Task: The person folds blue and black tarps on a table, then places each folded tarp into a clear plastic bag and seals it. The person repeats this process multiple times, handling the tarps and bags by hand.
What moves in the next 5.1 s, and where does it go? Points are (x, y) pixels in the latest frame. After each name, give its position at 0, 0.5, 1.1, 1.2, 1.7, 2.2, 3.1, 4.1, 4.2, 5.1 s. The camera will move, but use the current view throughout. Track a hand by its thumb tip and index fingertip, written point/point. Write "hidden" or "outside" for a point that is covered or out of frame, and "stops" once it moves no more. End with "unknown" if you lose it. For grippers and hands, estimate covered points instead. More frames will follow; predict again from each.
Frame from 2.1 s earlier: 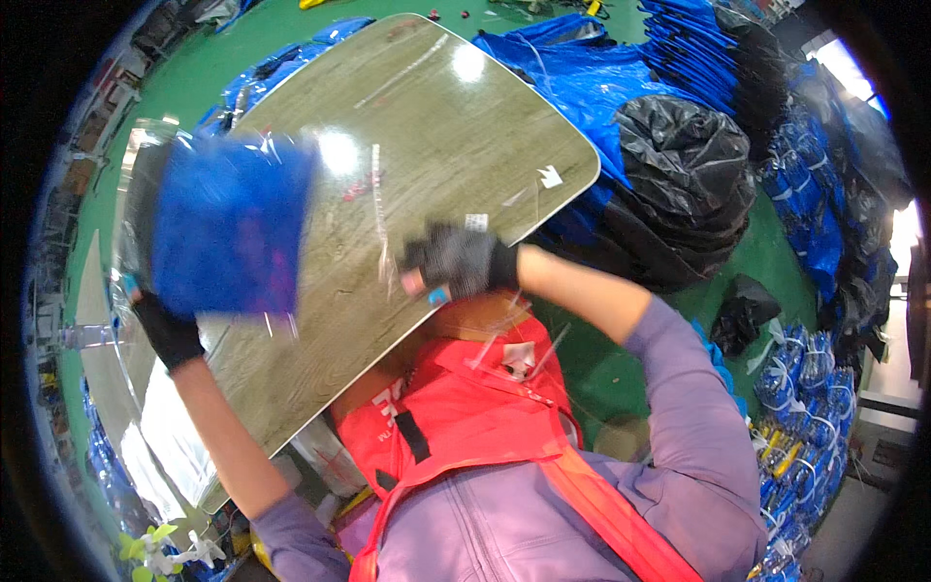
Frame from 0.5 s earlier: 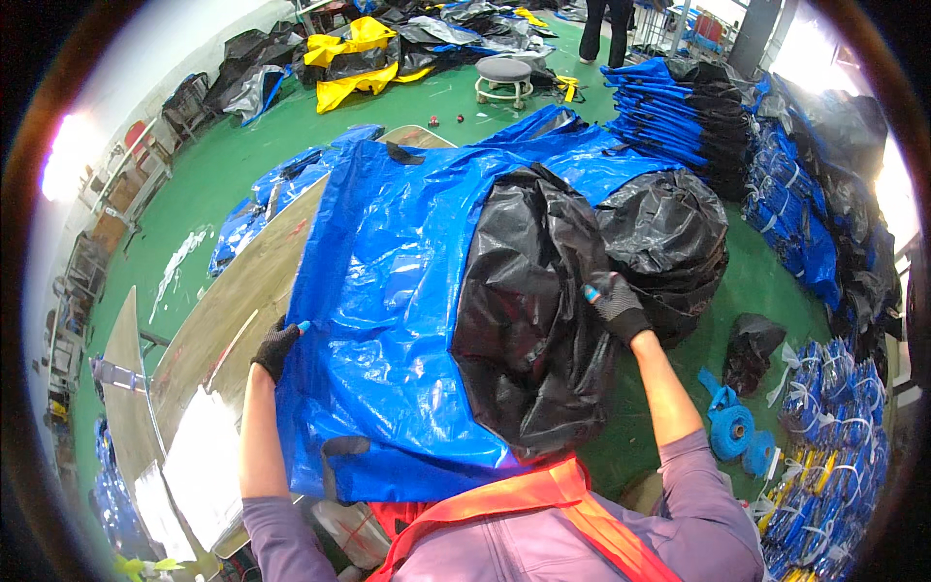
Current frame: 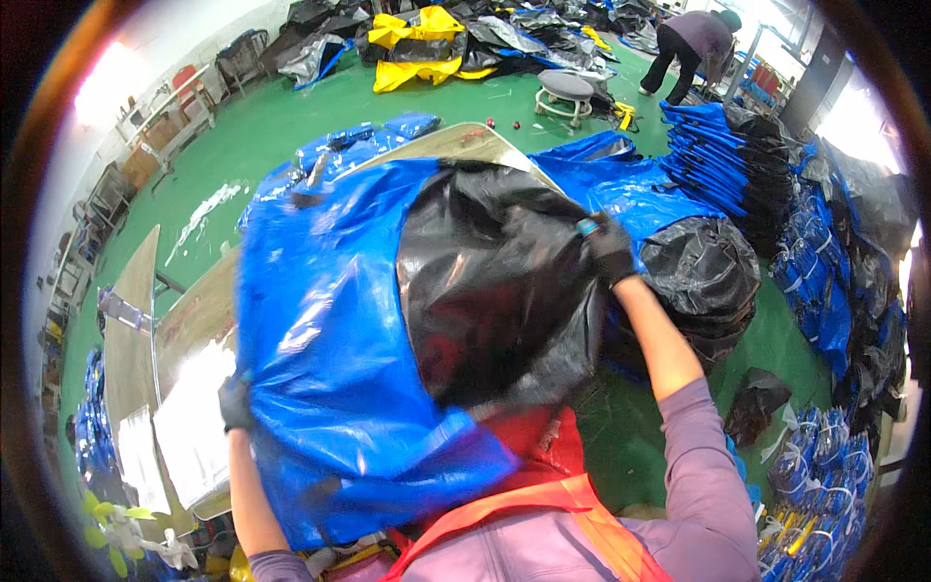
blue and black tarp with strap handles: (400, 335) (399, 334) (398, 316) (407, 330) (411, 324) (407, 325) (418, 309) (410, 320) (416, 333) (423, 357)
left hand: (261, 369)/(261, 371) (415, 349)/(404, 302) (473, 305)/(468, 257) (475, 306)/(467, 265) (492, 305)/(477, 274) (487, 315)/(480, 278) (255, 263)/(264, 264) (445, 349)/(425, 309) (513, 466)/(481, 367) (422, 473)/(391, 442)
right hand: (570, 231)/(574, 229) (489, 213)/(496, 205) (545, 306)/(558, 310) (600, 301)/(610, 322) (554, 282)/(544, 286) (600, 262)/(617, 268) (481, 255)/(467, 238) (469, 277)/(467, 236) (464, 273)/(463, 235) (457, 266)/(454, 224)

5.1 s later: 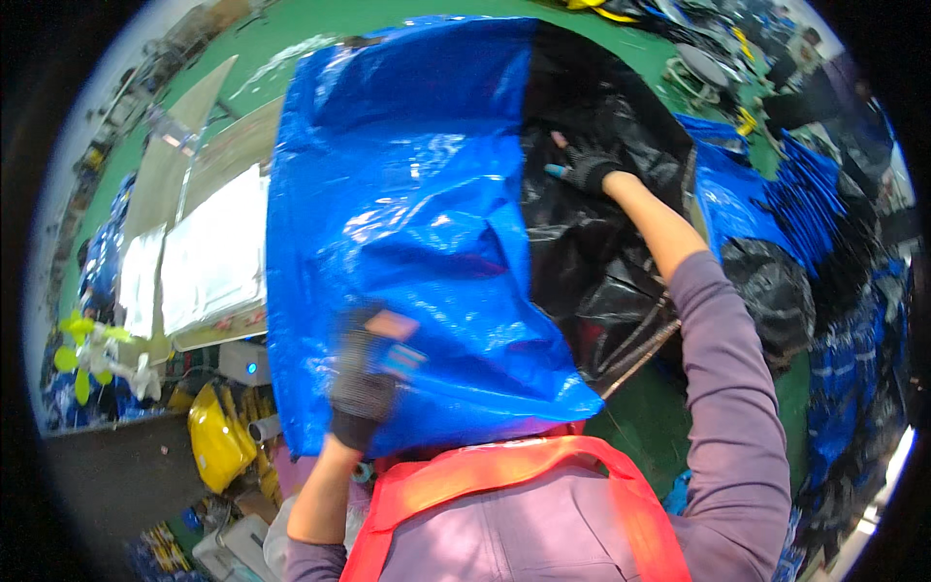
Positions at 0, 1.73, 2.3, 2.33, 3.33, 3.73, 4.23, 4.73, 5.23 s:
blue and black tarp with strap handles: (473, 247) (475, 194) (497, 233) (497, 233) (509, 236) (541, 241) (489, 215) (477, 224) (502, 223)
left hand: (432, 365)/(411, 317) (309, 144)/(284, 132) (410, 170)/(415, 153) (363, 166)/(365, 149) (535, 238)/(551, 185) (610, 241)/(624, 199) (457, 267)/(479, 233) (287, 284)/(277, 276) (356, 228)/(335, 220)
right hand: (544, 171)/(555, 131) (571, 116)/(561, 94) (598, 199)/(572, 186) (596, 200)/(571, 188) (600, 174)/(605, 137) (623, 380)/(622, 322) (579, 213)/(588, 209) (611, 245)/(607, 238) (611, 236)/(627, 175)

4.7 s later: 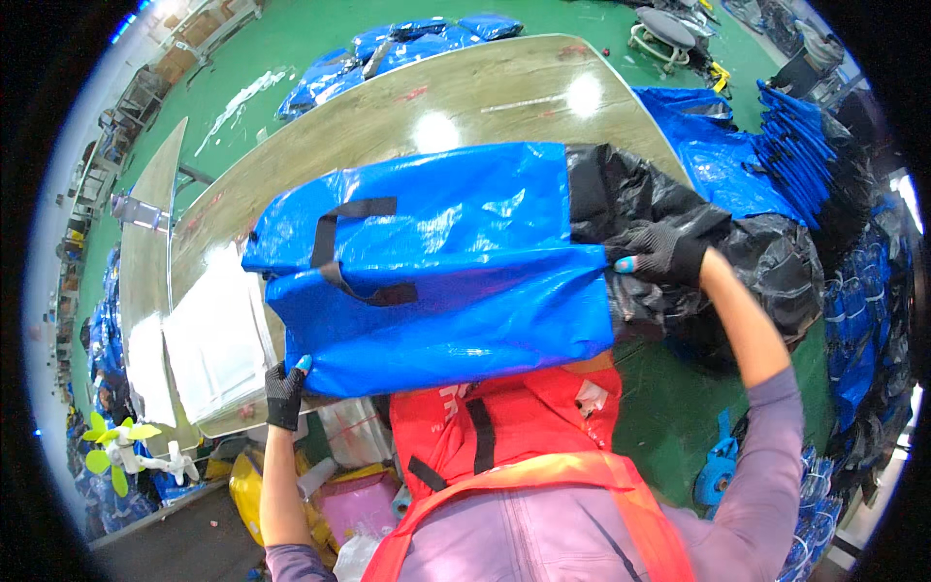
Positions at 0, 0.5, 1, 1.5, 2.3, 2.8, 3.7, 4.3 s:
blue and black tarp with strap handles: (473, 269) (498, 262) (520, 271) (512, 261) (487, 263) (507, 263) (457, 284) (435, 298)
left hand: (296, 359)/(283, 352) (350, 294)/(327, 288) (549, 280)/(570, 246) (498, 345)/(522, 307) (318, 326)/(286, 314) (555, 245)/(549, 189) (591, 271)/(594, 232) (511, 298)/(495, 246)
right hand: (614, 266)/(609, 254) (612, 250)/(620, 180) (609, 297)/(598, 249) (567, 207)/(576, 195) (569, 185)/(591, 187) (573, 195)/(585, 178) (563, 268)/(581, 205) (498, 236)/(516, 183)

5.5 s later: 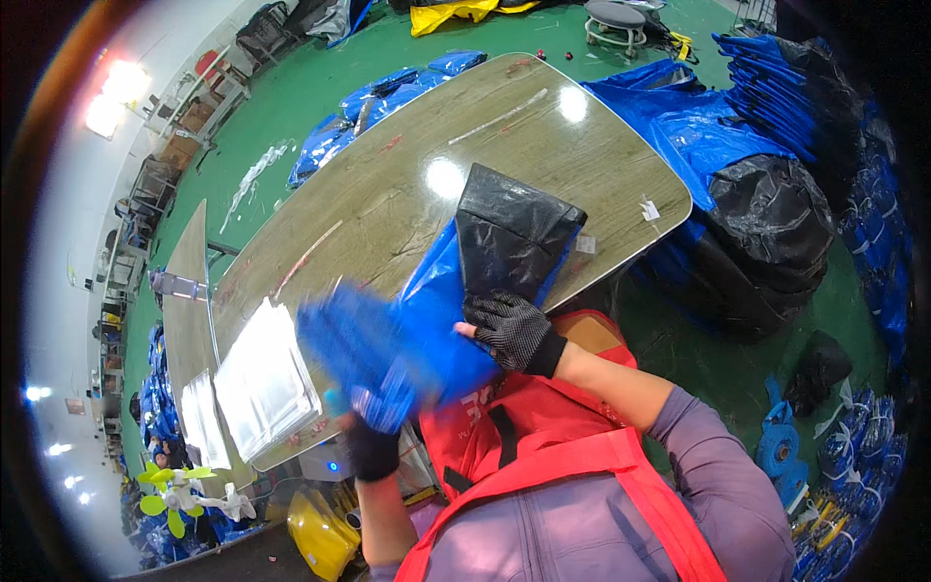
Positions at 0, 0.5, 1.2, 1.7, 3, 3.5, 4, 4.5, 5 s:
blue and black tarp with strap handles: (451, 291) (491, 259) (495, 299) (463, 280) (530, 299) (454, 395) (461, 389) (464, 399) (490, 392)
clear plastic bag with white label: (265, 381) (265, 381) (265, 381) (265, 381) (345, 312) (361, 306) (391, 268) (415, 280) (437, 300)
left hand: (364, 399)/(383, 340) (512, 265)/(507, 216) (489, 223)/(493, 200) (422, 321)/(429, 312) (408, 318)/(402, 318) (419, 356)/(413, 355) (413, 363)/(391, 343) (399, 377)/(397, 362) (470, 433)/(463, 412)
right hand: (484, 348)/(465, 321) (513, 348)/(504, 323) (555, 309)/(524, 277) (518, 262)/(516, 254) (583, 267)/(573, 261) (491, 318)/(500, 319) (495, 302)/(498, 311) (529, 367)/(525, 357) (535, 390)/(533, 357)

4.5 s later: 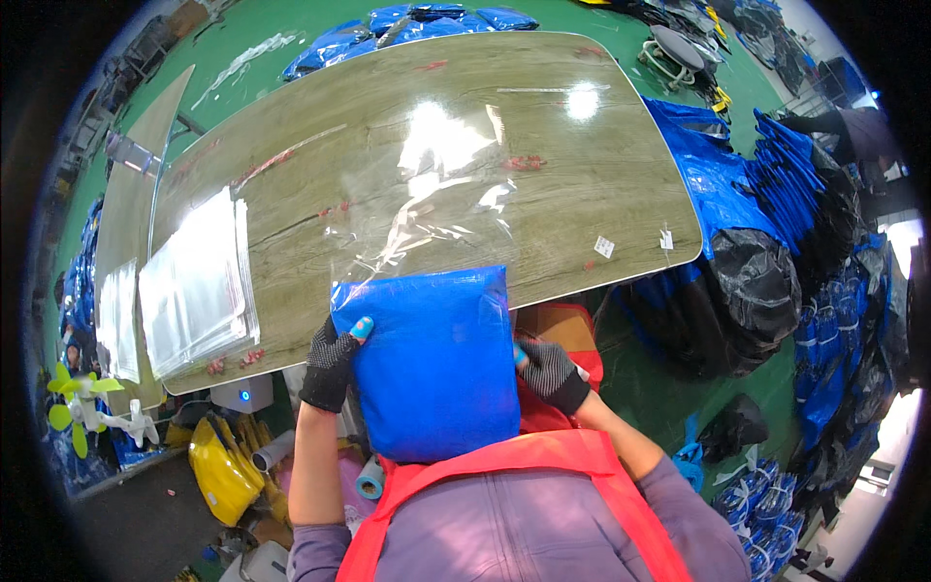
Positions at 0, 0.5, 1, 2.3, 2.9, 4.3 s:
blue and black tarp with strap handles: (432, 364) (464, 364) (485, 358) (478, 354) (459, 368) (466, 342)
clear plastic bag with white label: (422, 218) (442, 248) (455, 262) (445, 292) (416, 318) (423, 318)
left hand: (365, 321)/(361, 302) (433, 405)/(422, 376) (415, 379)/(409, 367) (436, 447)/(432, 385) (421, 408)/(428, 352) (368, 406)/(372, 389)
right hand: (513, 349)/(506, 335) (521, 377)/(516, 339) (554, 371)/(547, 349) (555, 398)/(562, 348) (536, 357)/(526, 325) (530, 325)/(518, 301)

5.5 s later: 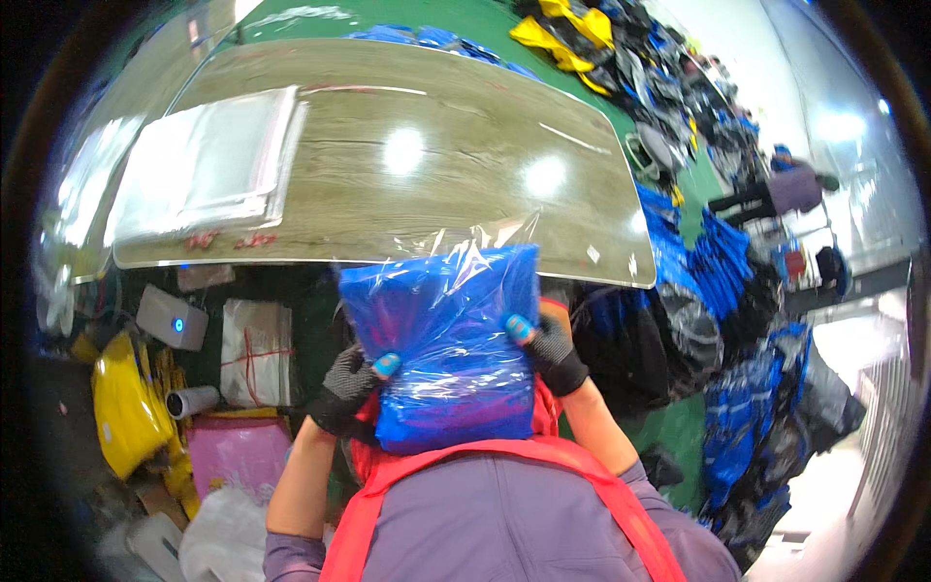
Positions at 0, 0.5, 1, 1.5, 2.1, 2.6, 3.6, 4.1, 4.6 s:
blue and black tarp with strap handles: (448, 346) (464, 347) (494, 282) (476, 318) (455, 312) (471, 304) (482, 313) (478, 302) (477, 294)
clear plastic bag with white label: (448, 313) (463, 332) (490, 293) (476, 336) (454, 316) (472, 302) (482, 313) (479, 296) (478, 278)
left hand: (398, 338)/(399, 325) (419, 379)/(412, 339) (421, 235)/(395, 187) (468, 286)/(446, 240) (396, 244)/(392, 243) (427, 209)/(418, 216) (459, 257)/(465, 250) (462, 220)/(453, 212) (461, 139)/(451, 151)
right hand: (524, 326)/(509, 318) (522, 371)/(510, 344) (572, 240)/(563, 212) (487, 275)/(487, 234) (514, 277)/(518, 266) (526, 247)/(528, 222) (527, 257)/(513, 232) (512, 240)/(496, 222) (531, 183)/(531, 183)

